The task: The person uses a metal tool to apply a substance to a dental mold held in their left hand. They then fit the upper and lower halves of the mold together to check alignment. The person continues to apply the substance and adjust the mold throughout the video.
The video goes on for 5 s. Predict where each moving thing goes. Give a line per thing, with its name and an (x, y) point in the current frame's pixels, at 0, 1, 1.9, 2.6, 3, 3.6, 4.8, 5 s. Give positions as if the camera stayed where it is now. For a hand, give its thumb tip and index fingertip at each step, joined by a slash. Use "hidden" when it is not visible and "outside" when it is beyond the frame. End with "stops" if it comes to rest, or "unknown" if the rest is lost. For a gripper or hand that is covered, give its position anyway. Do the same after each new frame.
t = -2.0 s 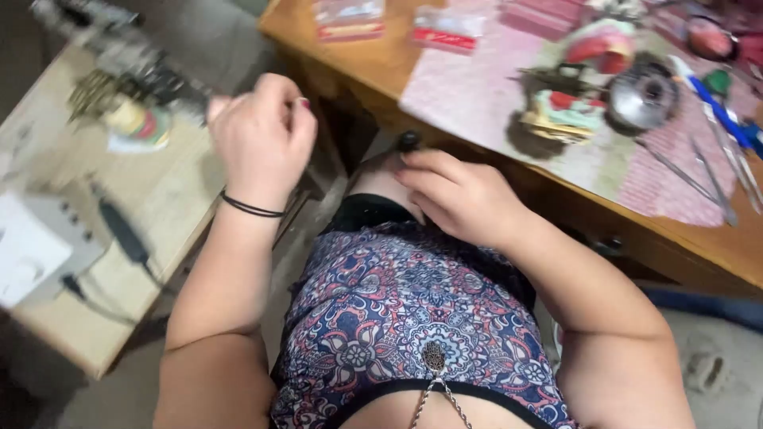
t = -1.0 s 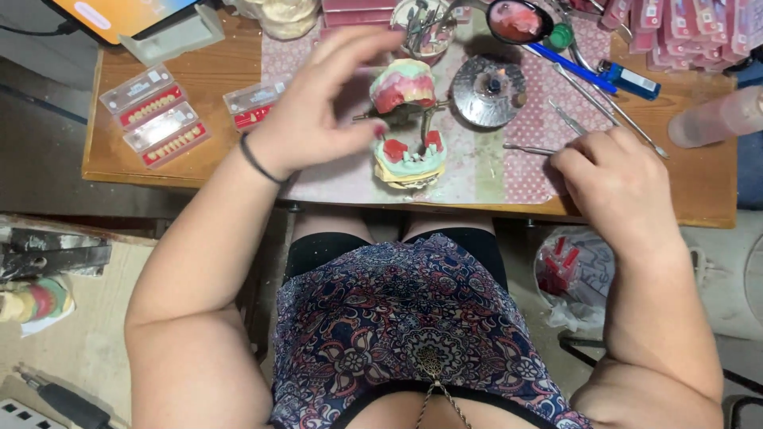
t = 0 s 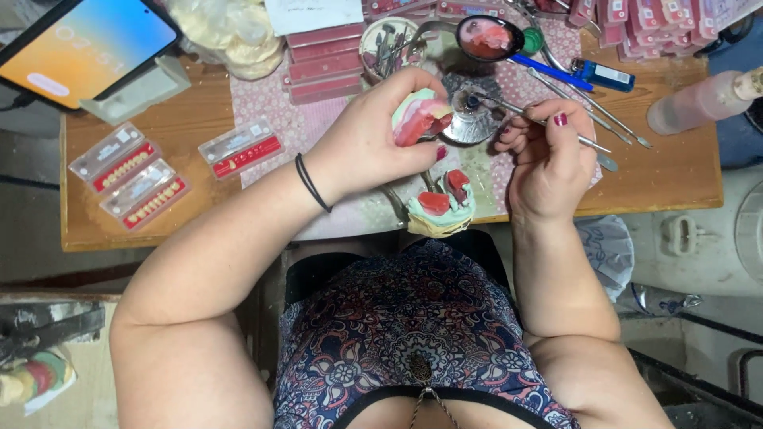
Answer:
metal wax spatula: (542, 120) (542, 125) (541, 126) (533, 129) (471, 170) (451, 162) (556, 76) (557, 78)
left hand: (434, 151)/(440, 102) (419, 156)/(421, 110) (413, 154)/(418, 107) (410, 156)/(418, 108) (409, 152)/(418, 112) (411, 151)/(418, 109) (418, 149)/(413, 111) (420, 150)/(413, 105)
right hand: (554, 114)/(535, 116) (548, 124)/(529, 117) (546, 124)/(527, 119) (541, 124)/(523, 120) (494, 198)/(467, 175) (473, 187)/(452, 165) (581, 68)/(560, 68) (601, 79)/(575, 72)

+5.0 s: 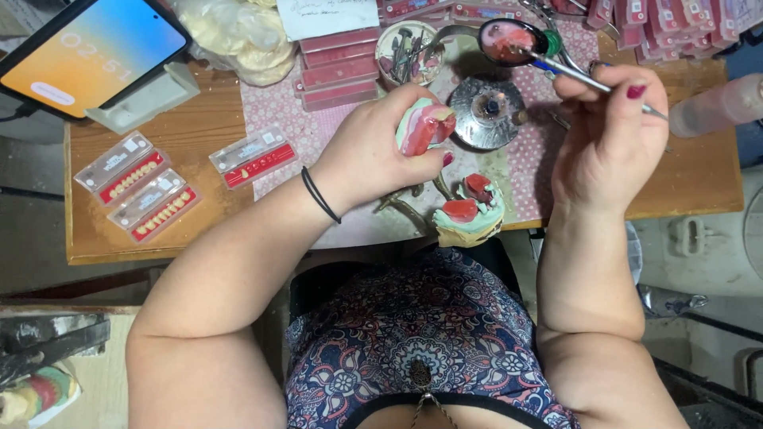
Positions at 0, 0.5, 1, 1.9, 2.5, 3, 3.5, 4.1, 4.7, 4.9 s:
dental mold on hinged articulator: (444, 173) (444, 174) (443, 174) (441, 177) (440, 175) (438, 174) (433, 180) (317, 190) (202, 237) (213, 231)
metal wax spatula: (593, 83) (516, 149) (512, 168) (508, 151) (521, 162) (609, 93) (605, 123) (549, 155) (554, 167) (554, 167)
left hand: (440, 158)/(432, 111) (446, 159)/(433, 116) (443, 157)/(433, 117) (446, 159)/(432, 120) (445, 160)/(433, 122) (431, 161)/(431, 114) (425, 167)/(436, 118) (284, 168)/(287, 115) (163, 220)/(147, 181) (178, 210)/(164, 174)
right hand: (636, 83)/(604, 76) (545, 164)/(525, 148) (541, 187)/(520, 172) (529, 155)/(505, 143) (541, 164)/(515, 153) (632, 88)/(612, 79) (597, 160)/(600, 105) (555, 152)/(553, 149) (322, 167)/(315, 156) (332, 163)/(324, 161)

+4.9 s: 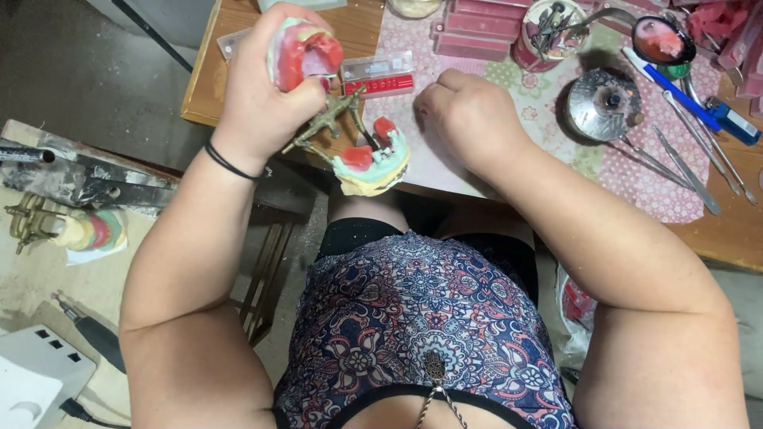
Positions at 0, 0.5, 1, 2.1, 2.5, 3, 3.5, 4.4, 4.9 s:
dental mold on hinged articulator: (337, 114) (458, 121) (525, 127) (524, 142) (524, 147) (525, 148) (524, 140) (531, 146) (536, 142)
left hand: (317, 84)/(326, 43) (455, 95)/(471, 52) (522, 106)/(558, 65) (547, 131)/(561, 94) (531, 140)/(557, 98) (537, 143)/(555, 102) (533, 147)/(551, 84) (527, 137)/(520, 131) (541, 138)/(532, 146)
right hand: (431, 110)/(426, 105) (547, 145)/(542, 140) (646, 158)/(643, 157) (552, 133)/(557, 135) (540, 133)/(551, 149) (541, 145)/(546, 141) (558, 134)/(601, 99) (546, 144)/(556, 114) (535, 144)/(550, 109)

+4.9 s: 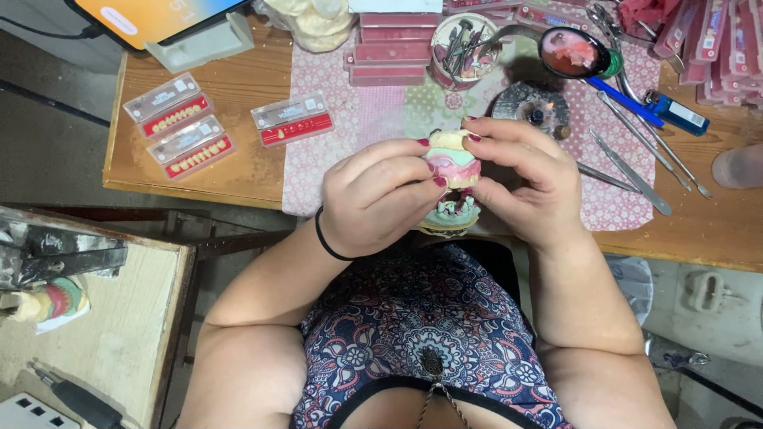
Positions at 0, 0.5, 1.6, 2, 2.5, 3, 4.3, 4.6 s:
left hand: (445, 186)/(441, 191) (440, 186)/(439, 191) (441, 186)/(441, 192) (440, 185)/(439, 186) (453, 254)/(454, 151) (450, 247)/(450, 173) (438, 200)/(458, 152) (437, 199)/(458, 151)
right hand: (457, 178)/(465, 142) (459, 177)/(465, 141) (460, 178)/(465, 141) (463, 180)/(467, 140) (465, 239)/(472, 143) (456, 231)/(472, 158) stops

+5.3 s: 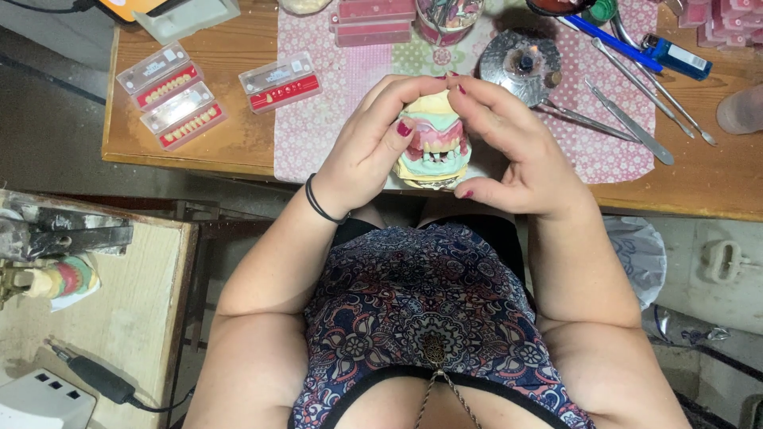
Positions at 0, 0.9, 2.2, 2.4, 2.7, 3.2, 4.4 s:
dental mold on hinged articulator: (432, 138) (433, 124) (433, 122) (433, 123) (432, 124) (431, 126) (435, 118)
left hand: (409, 127)/(440, 85) (422, 124)/(420, 114) (419, 95)/(419, 116) (419, 102)/(420, 119) (419, 103)/(421, 122) (421, 108)/(420, 118) (433, 113)/(470, 65)
right hand: (460, 190)/(453, 97) (449, 113)/(452, 58) (449, 115)/(451, 60) (449, 116)/(451, 61) (448, 117)/(450, 62) (448, 118)/(450, 62) (599, 126)/(594, 123)

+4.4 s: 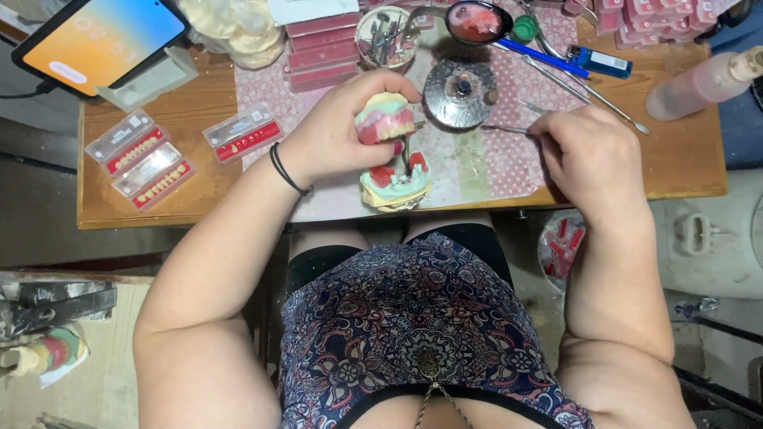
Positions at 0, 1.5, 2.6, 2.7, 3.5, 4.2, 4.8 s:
dental mold on hinged articulator: (391, 151) (417, 154) (418, 155) (417, 155) (416, 156) (415, 154) (416, 160)
metal wax spatula: (520, 130) (529, 107) (488, 131) (488, 129) (479, 130) (448, 152) (407, 86)
left hand: (389, 146)/(413, 101) (420, 132)/(424, 96) (414, 125)/(421, 91) (415, 124)/(421, 90) (411, 122)/(417, 87) (418, 120)/(416, 86) (420, 128)/(416, 113)
right hand: (544, 135)/(539, 133) (537, 96)/(515, 94) (483, 128)/(463, 126) (484, 127)/(464, 127) (471, 128)/(451, 132) (426, 147)/(417, 144) (405, 100)/(396, 98)

